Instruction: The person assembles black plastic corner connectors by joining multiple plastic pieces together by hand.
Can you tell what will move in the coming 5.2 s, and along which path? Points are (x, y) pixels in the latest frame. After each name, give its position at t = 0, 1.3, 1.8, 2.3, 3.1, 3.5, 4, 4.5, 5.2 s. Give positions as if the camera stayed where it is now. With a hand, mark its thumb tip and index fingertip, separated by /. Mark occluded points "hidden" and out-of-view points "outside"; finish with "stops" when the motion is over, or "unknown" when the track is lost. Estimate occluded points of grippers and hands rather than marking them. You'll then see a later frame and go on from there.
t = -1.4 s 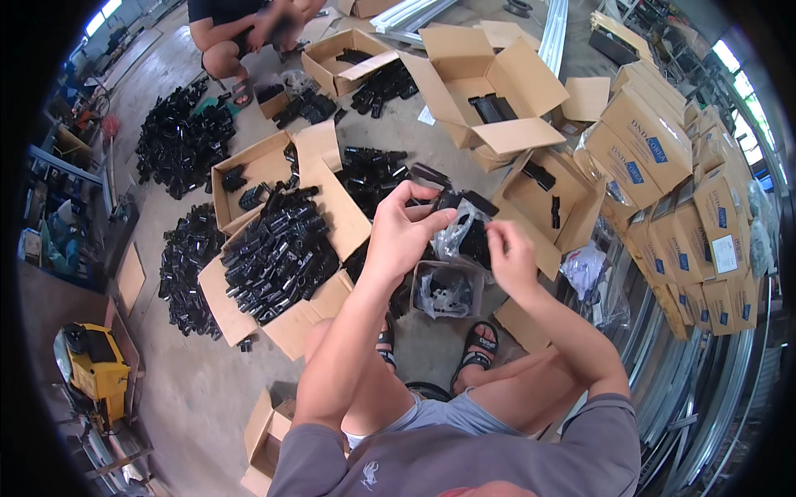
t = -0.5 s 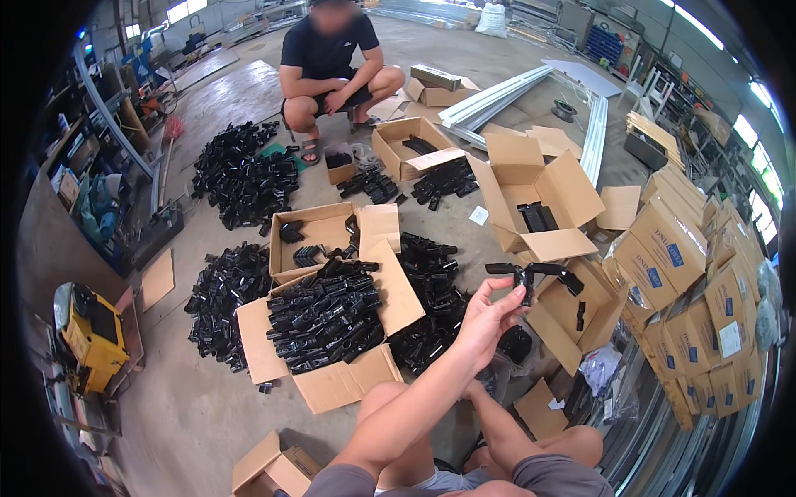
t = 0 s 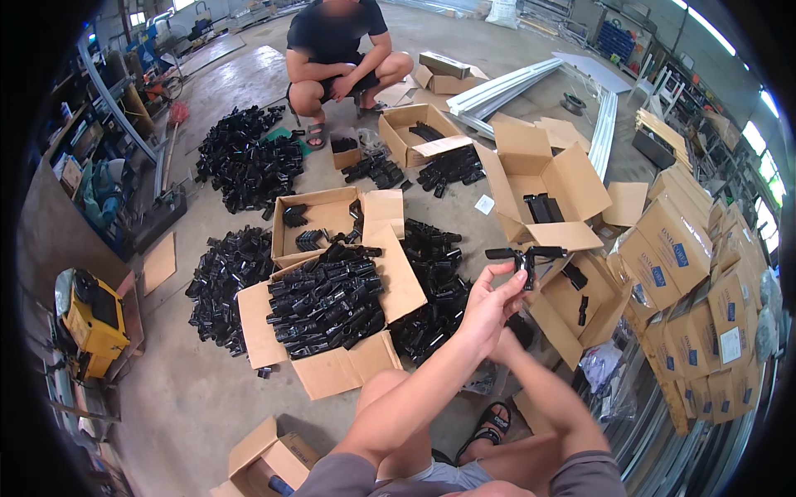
black plastic corner connector assembly: (526, 261) (548, 291) (549, 292) (551, 296) (555, 298) (555, 297) (556, 298) (557, 303) (552, 299)
left hand: (520, 274)/(515, 268) (546, 311)/(533, 297) (547, 313)/(535, 298) (549, 318)/(538, 305) (553, 323)/(541, 310) stops
right hand: (481, 340)/(481, 335) (558, 305)/(560, 293) (560, 307)/(562, 297) (560, 312)/(562, 301) stops

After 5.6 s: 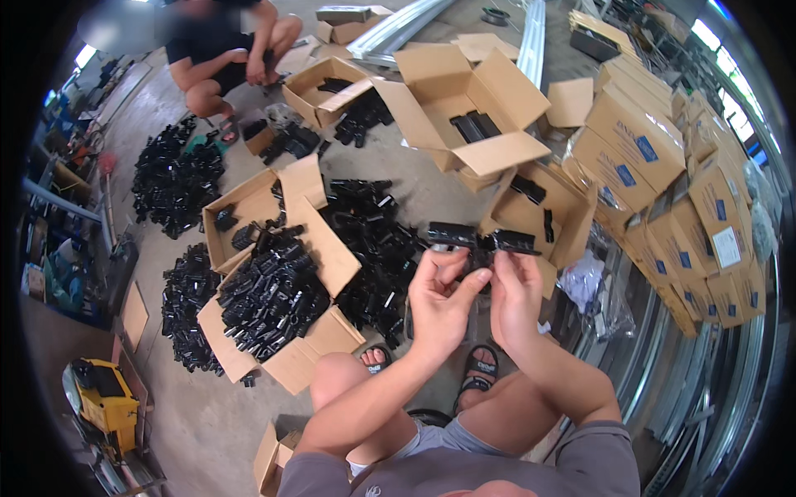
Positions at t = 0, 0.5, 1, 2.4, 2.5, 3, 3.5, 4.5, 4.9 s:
black plastic corner connector assembly: (481, 244) (483, 238) (492, 241) (464, 251) (462, 250) (478, 249) (466, 272) (473, 267) (477, 276)
black plastic connector half piece: (549, 225) (549, 225) (549, 225) (541, 226) (537, 226) (554, 219) (486, 248) (478, 254) (480, 264)
left hand: (484, 275)/(465, 257) (482, 265)/(464, 250) (490, 270)/(471, 252) (479, 278)/(463, 250) (476, 274)/(460, 246) (487, 274)/(482, 242) (474, 287)/(468, 262) (485, 264)/(481, 263) (488, 281)/(488, 267)
right hand: (501, 255)/(501, 241) (496, 259)/(500, 242) (500, 257)/(508, 239) (536, 237)/(542, 239) (533, 231)/(534, 238) (554, 244)/(559, 237) (487, 281)/(486, 260) (487, 290)/(490, 282) (488, 302)/(493, 284)

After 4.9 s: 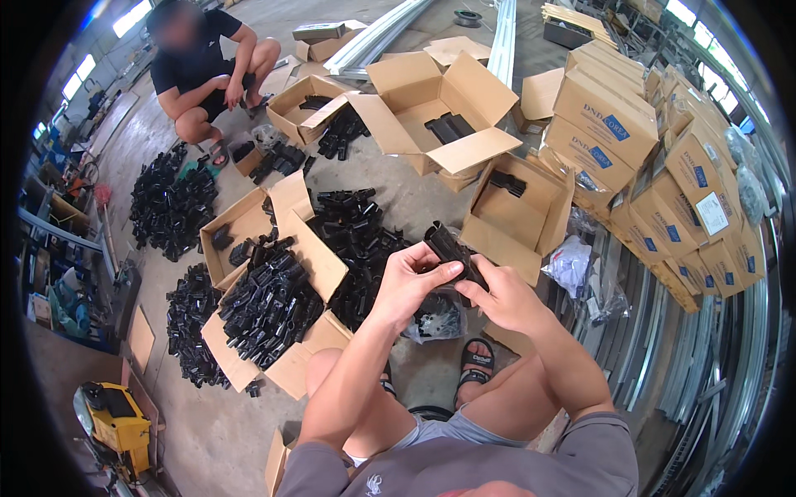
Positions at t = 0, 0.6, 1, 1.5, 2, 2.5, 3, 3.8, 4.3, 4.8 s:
black plastic corner connector assembly: (448, 263) (442, 266) (446, 281) (454, 268) (446, 267) (393, 240) (400, 236) (384, 242) (405, 246) (419, 252)
black plastic connector half piece: (454, 253) (457, 256) (462, 274) (478, 258) (471, 260) hidden hidden hidden hidden hidden
left hand: (458, 267)/(458, 254) (455, 281)/(447, 258) (456, 302)/(445, 271) (469, 308)/(463, 255) (475, 284)/(465, 258) (420, 249)/(403, 230) (423, 245)/(409, 228) (380, 231)/(396, 237) (430, 258)/(420, 232) (435, 264)/(422, 241)
right hand: (459, 286)/(466, 271) (461, 285)/(466, 236) (455, 292)/(458, 262) (489, 267)/(489, 240) (480, 271)/(480, 241) (468, 273)/(470, 272) (466, 267)/(471, 264) (428, 251)/(429, 237) (443, 246)/(439, 234) (449, 254)/(438, 240)

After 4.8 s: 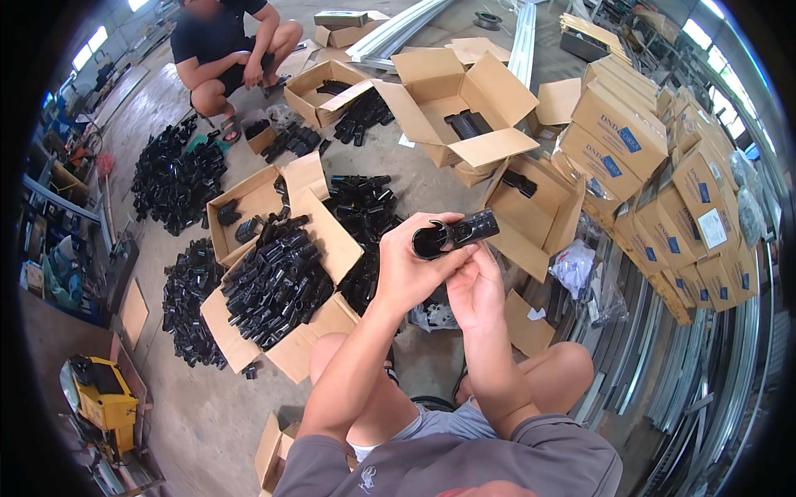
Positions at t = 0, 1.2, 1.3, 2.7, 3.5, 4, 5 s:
black plastic corner connector assembly: (450, 235) (446, 240) (445, 241) (436, 228) (462, 243) (476, 242) (475, 239)
left hand: (468, 247)/(457, 223) (457, 257)/(444, 233) (457, 257)/(445, 232) (447, 243)/(429, 221) (455, 258)/(443, 232) (459, 257)/(456, 229) (455, 261)/(457, 226)
right hand: (477, 239)/(467, 226) (463, 235)/(455, 230) (462, 235)/(455, 230) (448, 270)/(453, 272) (479, 246)/(476, 234) (486, 247)/(487, 238) (486, 244)/(485, 235)

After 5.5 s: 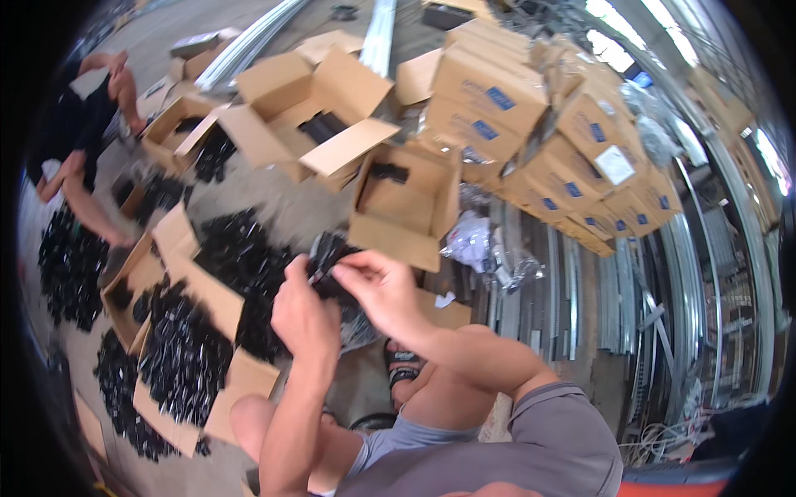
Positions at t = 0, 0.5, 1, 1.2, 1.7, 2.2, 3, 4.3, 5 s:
black plastic corner connector assembly: (327, 263) (343, 267) (328, 269) (320, 270) (324, 276) (338, 272) (329, 275) (370, 306) (356, 273)
left hand: (319, 291)/(309, 259) (330, 295)/(322, 261) (316, 294)/(308, 268) (312, 293)/(301, 270) (317, 300)/(305, 271) (325, 297)/(312, 264) (325, 294)/(307, 266) (370, 345)/(365, 322) (359, 314)/(354, 288)
right hand: (341, 270)/(339, 267) (354, 268)/(356, 270) (340, 272)/(340, 272) (329, 276)/(336, 269) (336, 277)/(337, 272) (346, 266)/(348, 266) (354, 249)/(352, 247) (373, 261)/(372, 266) (349, 280)/(348, 273)

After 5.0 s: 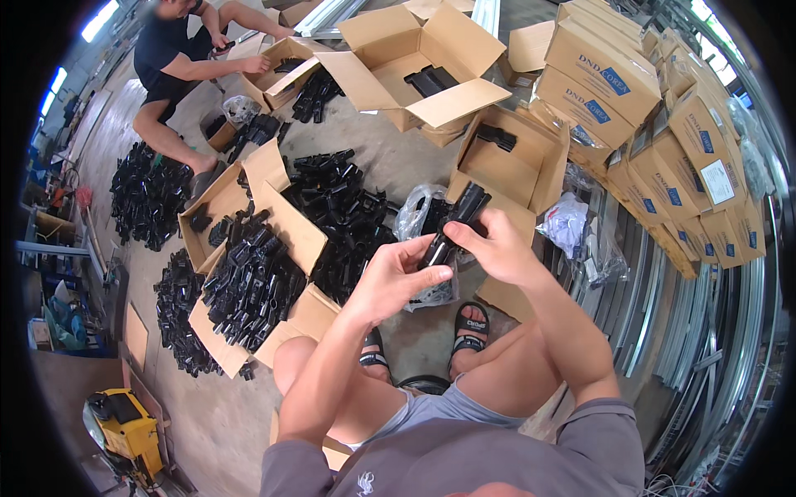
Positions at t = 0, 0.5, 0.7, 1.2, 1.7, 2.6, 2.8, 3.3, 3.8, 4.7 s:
black plastic corner connector assembly: (454, 227) (452, 230) (441, 230) (367, 196) (372, 181) (381, 191) (376, 202) (376, 219) (380, 220) (384, 189)
small black bolt: hidden hidden hidden hidden hidden (425, 195) (383, 196) hidden hidden hidden
left hand: (449, 270)/(449, 242) (453, 278)/(455, 255) (435, 272)/(436, 249) (359, 226)/(345, 200) (364, 213)/(351, 187) (370, 223)/(348, 198) (375, 227)/(351, 201) (380, 231)/(357, 204) (380, 231)/(358, 209) (367, 209)/(356, 197)
right hand: (446, 233)/(445, 226) (444, 225)/(444, 226) (460, 209)/(449, 214) (449, 249)/(453, 249) (431, 239)/(441, 237) (430, 205)/(428, 183) (387, 201)/(390, 181) (379, 216)/(378, 209) (383, 220)/(384, 211) (396, 192)/(396, 199)

